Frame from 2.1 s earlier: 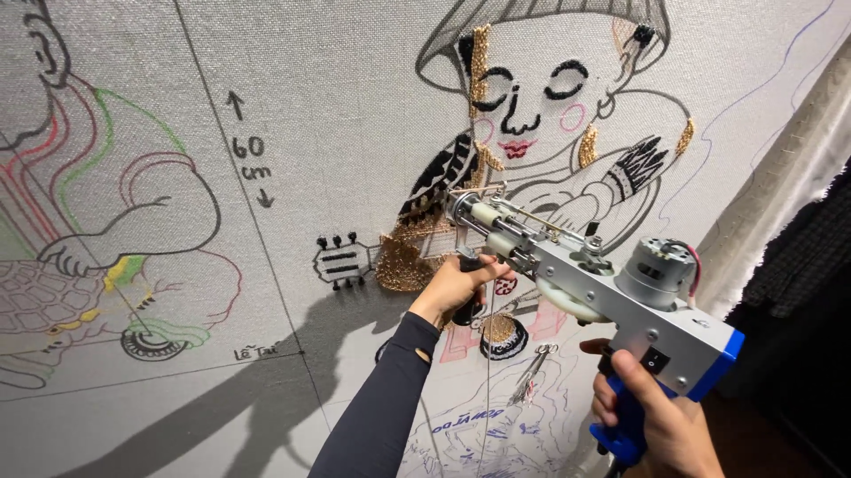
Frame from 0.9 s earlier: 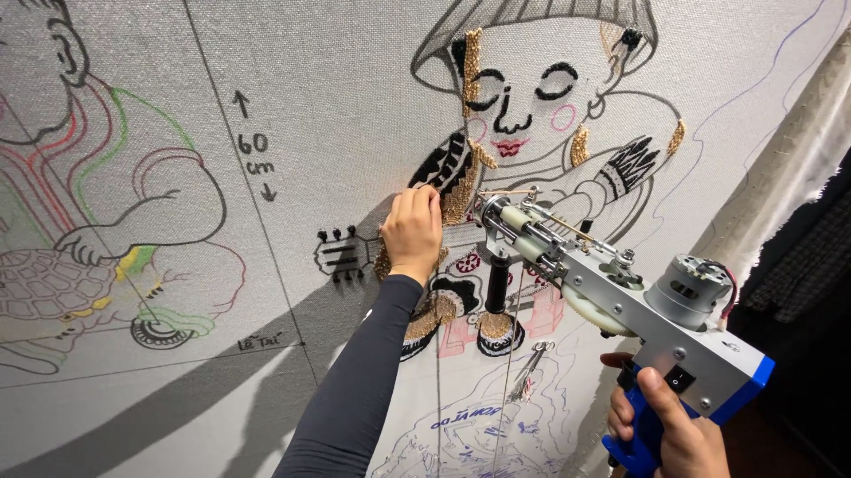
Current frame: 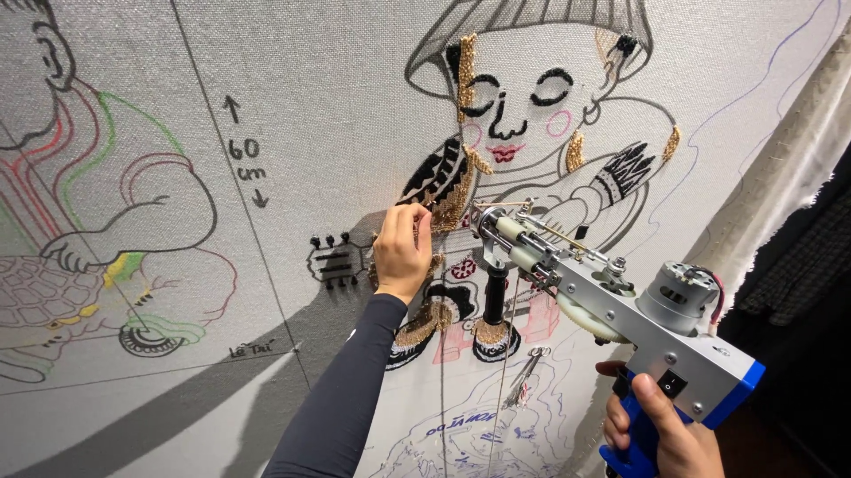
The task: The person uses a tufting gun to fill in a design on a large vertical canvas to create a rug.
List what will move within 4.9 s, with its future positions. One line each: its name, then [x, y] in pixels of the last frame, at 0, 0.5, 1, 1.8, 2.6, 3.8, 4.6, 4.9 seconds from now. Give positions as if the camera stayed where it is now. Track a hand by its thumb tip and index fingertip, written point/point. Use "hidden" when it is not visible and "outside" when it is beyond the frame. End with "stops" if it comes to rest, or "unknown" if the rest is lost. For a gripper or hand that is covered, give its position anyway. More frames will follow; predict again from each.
silver and blue tufting gun: [625, 316] [620, 320] [619, 323] [622, 329] [621, 331] [622, 334] stops
right hand: [636, 371]/[626, 358] [634, 379]/[625, 364] [633, 383]/[616, 378] [635, 391]/[606, 384] [639, 393]/[617, 381] [640, 397]/[624, 376] [642, 395]/[616, 389] [643, 394]/[621, 383]

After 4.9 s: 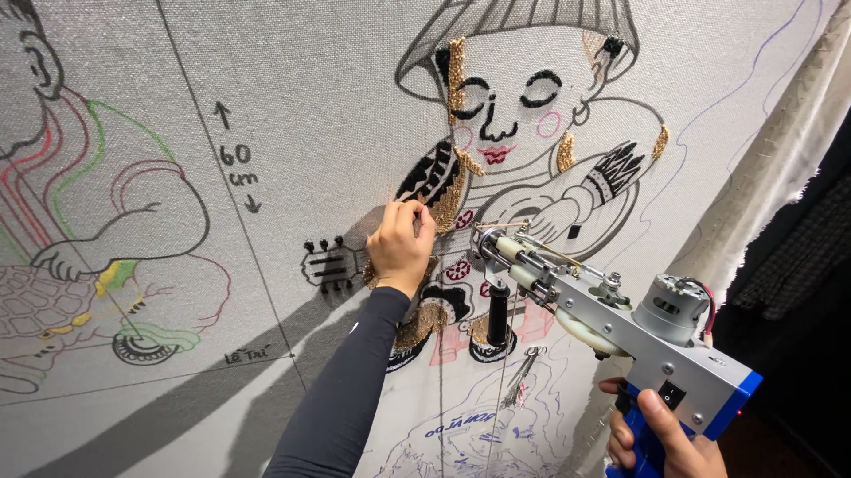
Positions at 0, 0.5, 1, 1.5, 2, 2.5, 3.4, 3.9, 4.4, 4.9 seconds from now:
silver and blue tufting gun: [626, 331] [624, 329] [625, 317] [613, 309] [610, 305] [603, 302] [531, 318] [584, 311] [598, 306] [589, 301]
left hand: [425, 210]/[419, 212] [439, 219]/[425, 209] [486, 286]/[481, 268] [500, 281]/[499, 279] [502, 281]/[498, 281] [500, 280]/[497, 280] [466, 272]/[463, 277] [484, 277]/[482, 277] [492, 274]/[490, 277] [488, 272]/[488, 274]
right hand: [643, 388]/[621, 378] [641, 391]/[615, 385] [654, 382]/[609, 374] [643, 372]/[612, 359] [641, 365]/[609, 354] [629, 358]/[592, 356] [520, 385]/[551, 352] [597, 373]/[582, 360] [624, 356]/[589, 357] [610, 350]/[582, 348]

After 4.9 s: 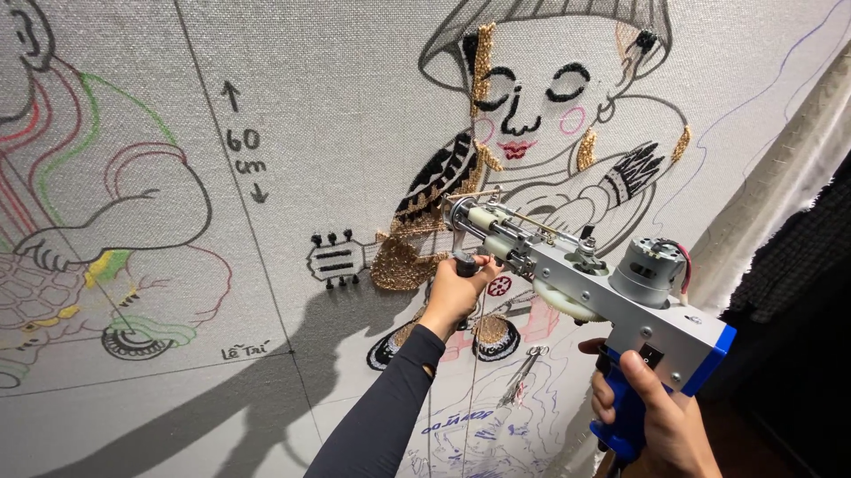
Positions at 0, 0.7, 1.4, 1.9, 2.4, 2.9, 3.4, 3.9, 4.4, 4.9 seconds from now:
silver and blue tufting gun: [600, 299] [524, 309] [541, 303] [544, 304] [546, 304] [603, 308] [619, 314] [604, 314] [596, 315] [592, 310]
left hand: [495, 266]/[494, 268] [459, 258]/[453, 259] [467, 261]/[459, 255] [467, 260]/[465, 256] [472, 255]/[462, 253] [493, 270]/[483, 280] [505, 279]/[498, 286] [502, 284]/[494, 289] [495, 280]/[485, 280] [493, 274]/[478, 278]
right hand: [624, 349]/[593, 346] [514, 370]/[528, 361] [531, 352]/[533, 356] [532, 352]/[535, 362] [536, 353]/[532, 359] [614, 367]/[588, 362] [635, 374]/[607, 366] [619, 372]/[600, 365] [597, 373]/[597, 366] [594, 366]/[589, 370]

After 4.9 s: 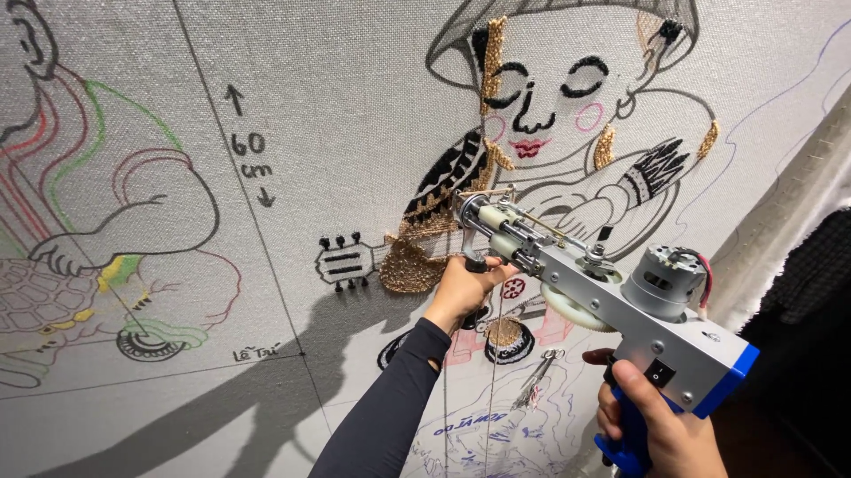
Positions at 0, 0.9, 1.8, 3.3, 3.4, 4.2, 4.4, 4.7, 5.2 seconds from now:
silver and blue tufting gun: [614, 307] [556, 315] [558, 314] [560, 299] [559, 298] [608, 302] [637, 306] [652, 307] [657, 311]
left hand: [511, 270]/[496, 273] [483, 258]/[472, 266] [482, 259]/[475, 261] [486, 250]/[485, 244] [485, 250]/[484, 244] [505, 260]/[504, 262] [517, 267]/[519, 270] [524, 262]/[518, 266] [456, 191]/[443, 187]
right hand: [617, 365]/[611, 368] [540, 368]/[552, 366] [539, 367]/[548, 371] [573, 378]/[593, 337] [569, 377]/[593, 334] [603, 367]/[610, 344] [650, 373]/[632, 356] [664, 378]/[636, 358] [672, 381]/[635, 362]

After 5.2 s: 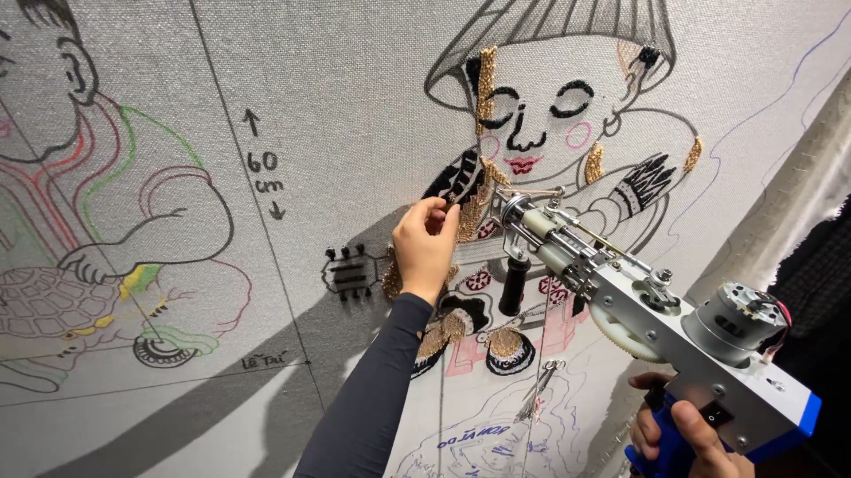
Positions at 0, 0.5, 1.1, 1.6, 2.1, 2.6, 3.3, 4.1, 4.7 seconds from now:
silver and blue tufting gun: [665, 332] [657, 340] [653, 341] [649, 339] [646, 347] [637, 348] [638, 350] stops
left hand: [462, 210]/[449, 206] [452, 203]/[448, 205] [456, 207]/[444, 212] [463, 230]/[450, 232] [446, 211]/[443, 215] [450, 223]/[443, 222] [450, 221]/[447, 222] [436, 225]/[434, 224] [457, 243]/[452, 244]
right hand: [680, 405]/[643, 384] [674, 408]/[639, 390] [671, 404]/[638, 392] [668, 405]/[634, 392] [663, 408]/[635, 397] [657, 410]/[628, 398] [657, 414]/[632, 401] [658, 419]/[631, 406] [658, 423]/[630, 410]

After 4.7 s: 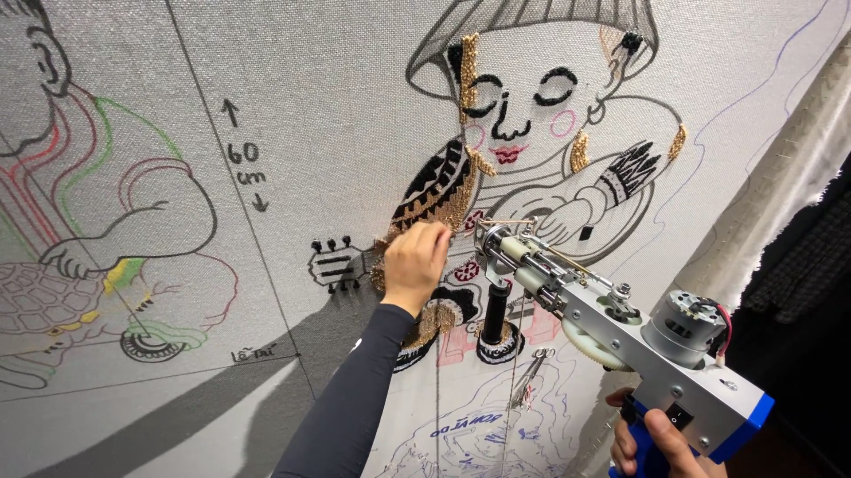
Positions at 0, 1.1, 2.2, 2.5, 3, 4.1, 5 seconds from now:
silver and blue tufting gun: [628, 344] [595, 320] [565, 307] [521, 299] [516, 295] [511, 293] [517, 291]
left hand: [448, 235]/[443, 235] [486, 282]/[485, 281] [475, 271]/[475, 272] [460, 258]/[455, 261] [455, 253]/[454, 255] [451, 247]/[446, 261] [455, 249]/[452, 252]
right hand: [650, 409]/[622, 397] [614, 385]/[582, 378] [571, 363]/[552, 362] [513, 351]/[533, 345] [507, 347]/[522, 356] [499, 347]/[515, 349] [506, 345]/[518, 360]

